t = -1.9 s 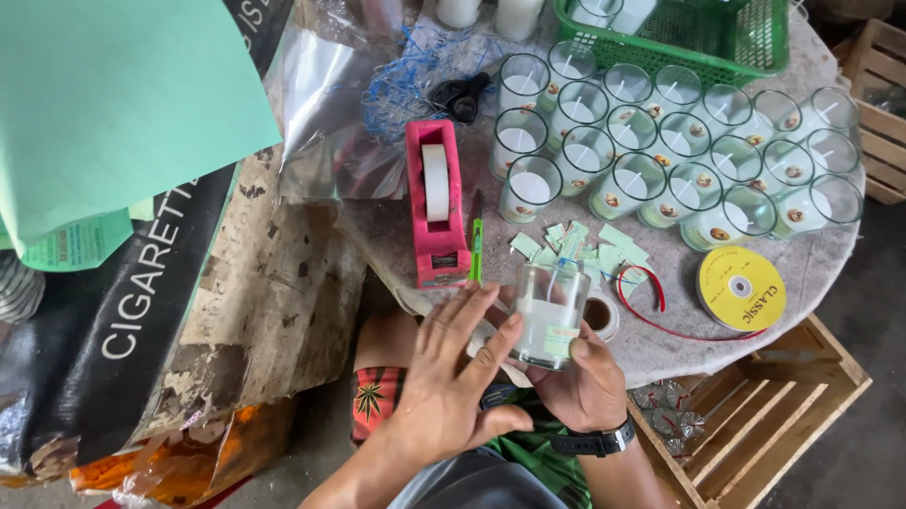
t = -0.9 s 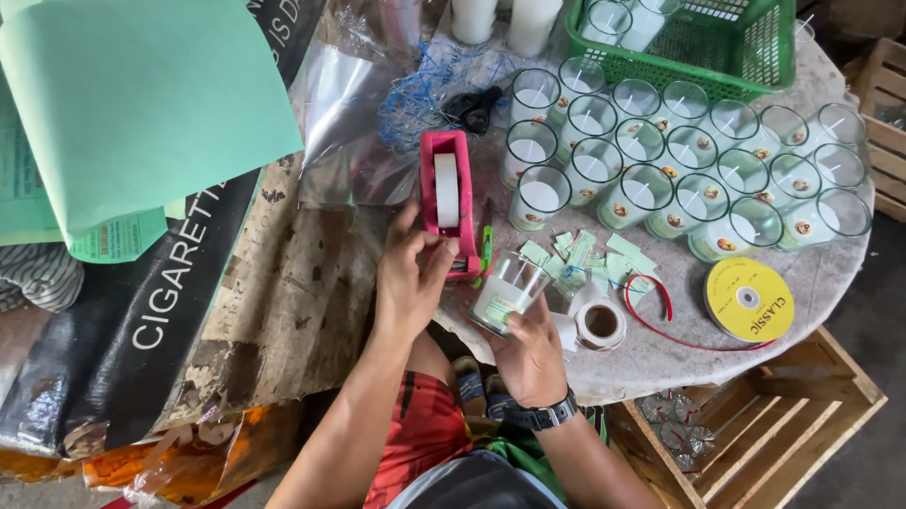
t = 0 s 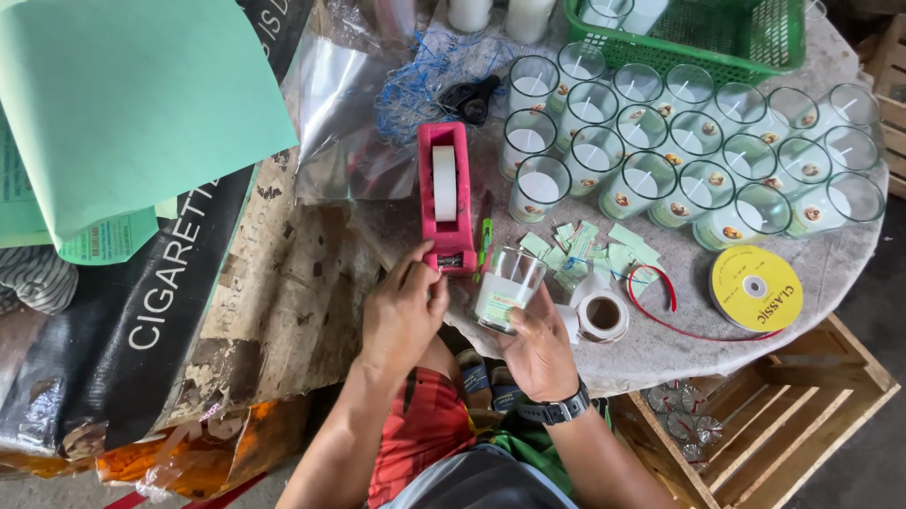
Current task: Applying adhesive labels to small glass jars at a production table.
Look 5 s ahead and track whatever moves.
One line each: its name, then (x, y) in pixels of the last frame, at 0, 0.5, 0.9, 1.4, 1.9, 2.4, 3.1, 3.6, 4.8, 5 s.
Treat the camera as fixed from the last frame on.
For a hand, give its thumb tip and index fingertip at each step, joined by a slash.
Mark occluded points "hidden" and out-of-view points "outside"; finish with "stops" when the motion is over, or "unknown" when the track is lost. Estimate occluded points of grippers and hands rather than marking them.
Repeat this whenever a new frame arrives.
glass candle jar: (508, 290) (520, 324) (533, 343) (526, 346) (523, 338) (542, 351) (557, 272) (540, 277) stops
white sticker roll: (603, 314) (603, 314) (603, 314) (603, 314) (603, 314) (603, 314) (603, 314) (611, 317) (631, 327) (630, 326)
left hand: (438, 278)/(432, 285) (503, 338)/(501, 337) (547, 344)/(537, 345) (533, 358)/(538, 313) (528, 363)/(525, 285) (548, 389)/(550, 303) (553, 307)/(590, 256) (583, 353)/(578, 341) (626, 347)/(618, 327) (622, 339)/(611, 329)
right hand: (510, 315)/(517, 256) (538, 341)/(528, 279) (545, 347)/(529, 288) (540, 372)/(519, 304) (543, 363)/(527, 296) (585, 330)/(548, 315) (548, 379)/(557, 381) (616, 345)/(621, 316) (626, 351)/(631, 343) (624, 350)/(632, 348)

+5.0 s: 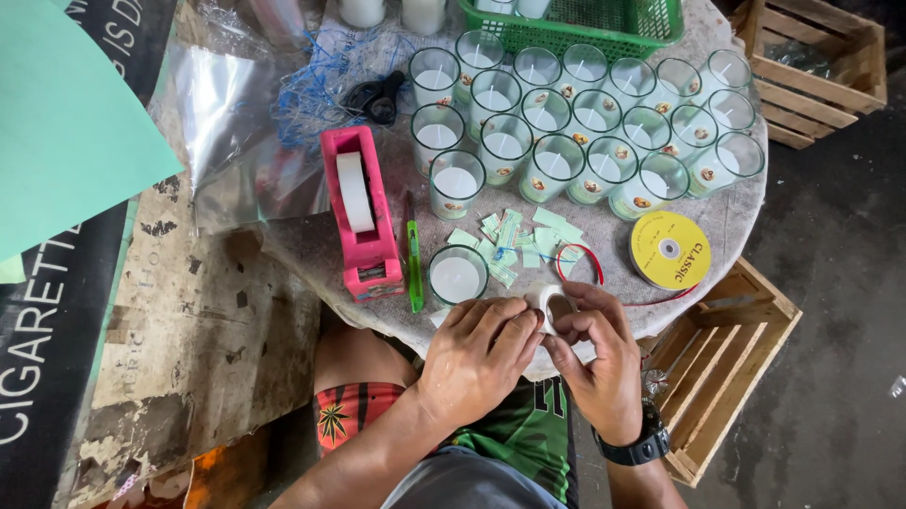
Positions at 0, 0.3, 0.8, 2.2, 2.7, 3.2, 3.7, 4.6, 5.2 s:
glass candle jar: (459, 276) (459, 276) (459, 276) (483, 272) (502, 301) (497, 303) (494, 301) (761, 250) (718, 197)
white sticker roll: (556, 310) (555, 307) (545, 304) hidden hidden hidden (553, 290) stops
oval picture sticker: hidden hidden hidden (435, 314) (494, 296) (500, 297) (496, 299) hidden hidden
left hand: (544, 328)/(532, 320) (530, 322)/(523, 319) (507, 361)/(498, 320) (408, 318)/(411, 331) (477, 300)/(477, 315) (483, 300)/(485, 314) (486, 304)/(473, 313) (459, 330)/(436, 344) (455, 337)/(437, 355)
right hand: (551, 336)/(559, 332) (552, 332)/(560, 328) (555, 340)/(554, 318) (483, 293)/(498, 232) (548, 272)/(508, 246) (548, 284)/(503, 247) (506, 305)/(509, 246) (734, 253)/(805, 230) (689, 200)/(757, 182)

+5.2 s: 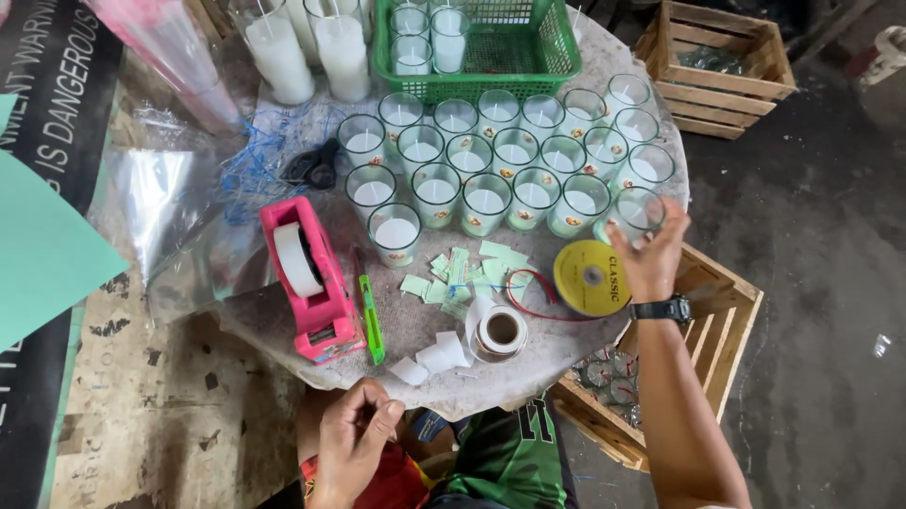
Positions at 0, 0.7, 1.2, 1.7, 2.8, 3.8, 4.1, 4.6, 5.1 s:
glass candle jar: (449, 41) (449, 41) (446, 41) (455, 88) (411, 320) (400, 321) stops
small green paper label: hidden hidden hidden hidden hidden hidden (530, 259) (454, 364) (421, 367)
left hand: (399, 401)/(385, 422) (442, 381)/(421, 367) unknown
right hand: (608, 222)/(665, 197) (486, 71)/(490, 43) (442, 60)/(457, 53) (473, 108)/(484, 112) (488, 252)/(495, 230) (501, 251)/(496, 236) (525, 257)/(507, 249) (465, 352)/(460, 360) (441, 369)/(443, 345)

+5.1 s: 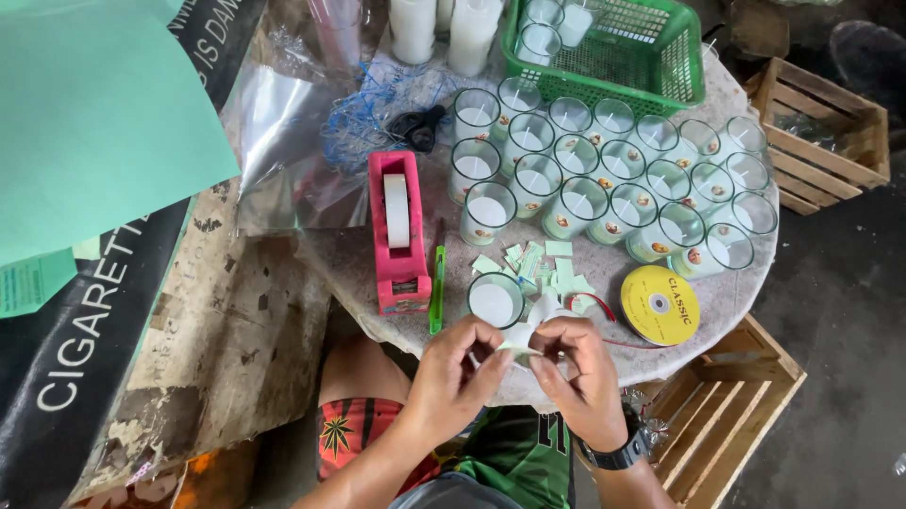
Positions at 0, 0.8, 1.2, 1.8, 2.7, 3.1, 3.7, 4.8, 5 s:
glass candle jar: (494, 301) (549, 344) (538, 335) (532, 337) (448, 334) (454, 324) (452, 325) (498, 356) (495, 358)
small green paper label: (518, 348) (498, 369) (530, 364) (526, 364) (441, 354) (444, 345) (445, 346) (491, 387) (490, 389)
left hand: (510, 350)/(501, 358) (479, 360)/(460, 376) (512, 352)/(502, 366) (519, 361)/(496, 364) (389, 282)/(386, 287) (393, 321)/(392, 316) (394, 324)/(388, 325) (461, 408)/(476, 376) (473, 400)/(474, 361)
right hand: (534, 356)/(542, 333) (605, 329)/(543, 291) (558, 369)/(552, 287) (526, 378)/(549, 291) (446, 368)/(457, 288) (452, 358)/(465, 288) (449, 359)/(458, 289) (503, 394)/(501, 299) (495, 394)/(497, 301)

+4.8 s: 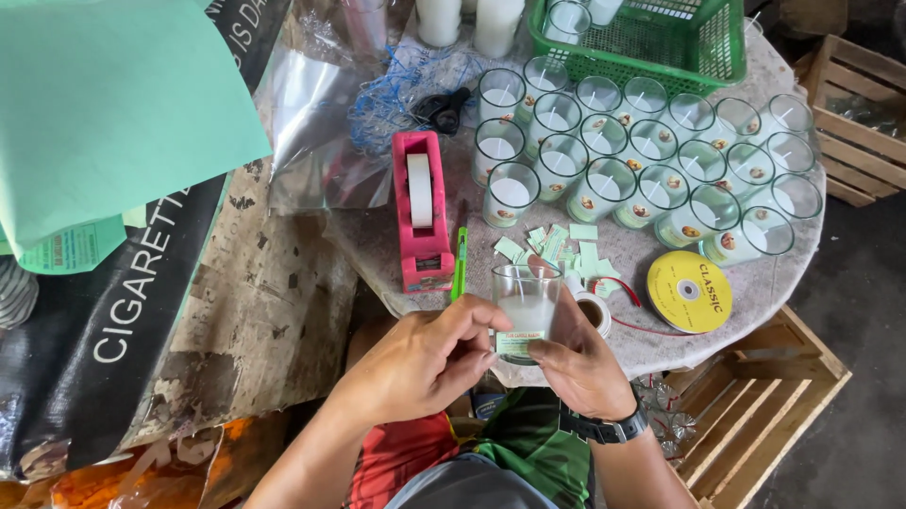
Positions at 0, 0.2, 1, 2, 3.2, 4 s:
glass candle jar: (524, 314) (521, 316) (517, 319) (508, 300) (494, 288) (503, 337)
small green paper label: (517, 344) (516, 345) (519, 350) (499, 323) (488, 309) (508, 366)
left hand: (487, 357)/(502, 326) (498, 351)/(500, 312) (501, 347)/(485, 302) (418, 261)/(397, 249) (399, 307)/(399, 312) (507, 340)/(509, 350)
right hand: (528, 348)/(528, 261) (520, 348)/(524, 263) (523, 353)/(522, 266) (516, 331)/(507, 261) (504, 316)/(496, 253) (526, 341)/(509, 310)

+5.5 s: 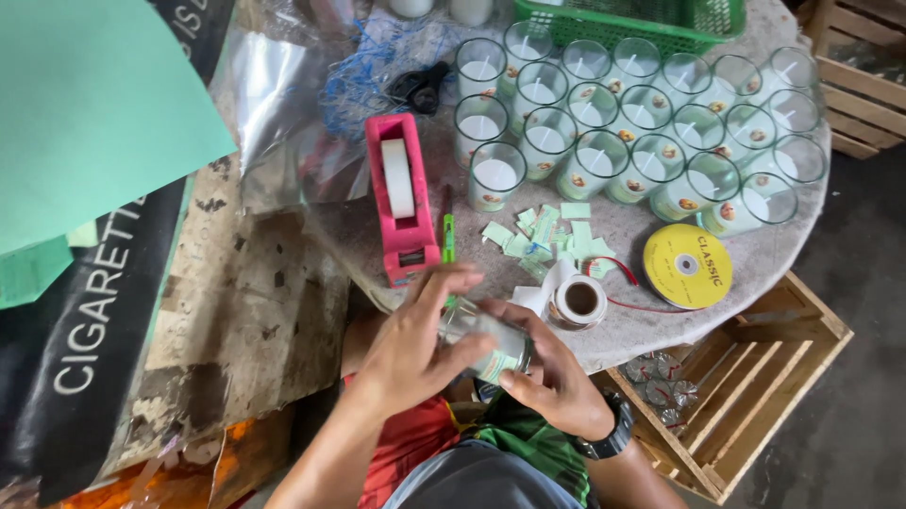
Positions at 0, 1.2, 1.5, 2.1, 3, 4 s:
glass candle jar: (486, 342) (506, 253) (496, 258) stops
white sticker roll: (580, 300) (588, 293) (596, 302) (583, 302) (587, 300) (599, 297)
oval picture sticker: hidden hidden (603, 316) (587, 336) (552, 377) (457, 301)
left hand: (489, 338)/(479, 278) (505, 287)/(542, 234) (608, 338)/(607, 319) (596, 328)/(576, 310) (552, 388)/(541, 329) (442, 306)/(441, 314)
right hand: (498, 372)/(488, 305) (591, 322)/(596, 306) (603, 324)/(608, 276) (583, 333)/(581, 314) (599, 353)/(582, 330) (485, 303)/(525, 227)

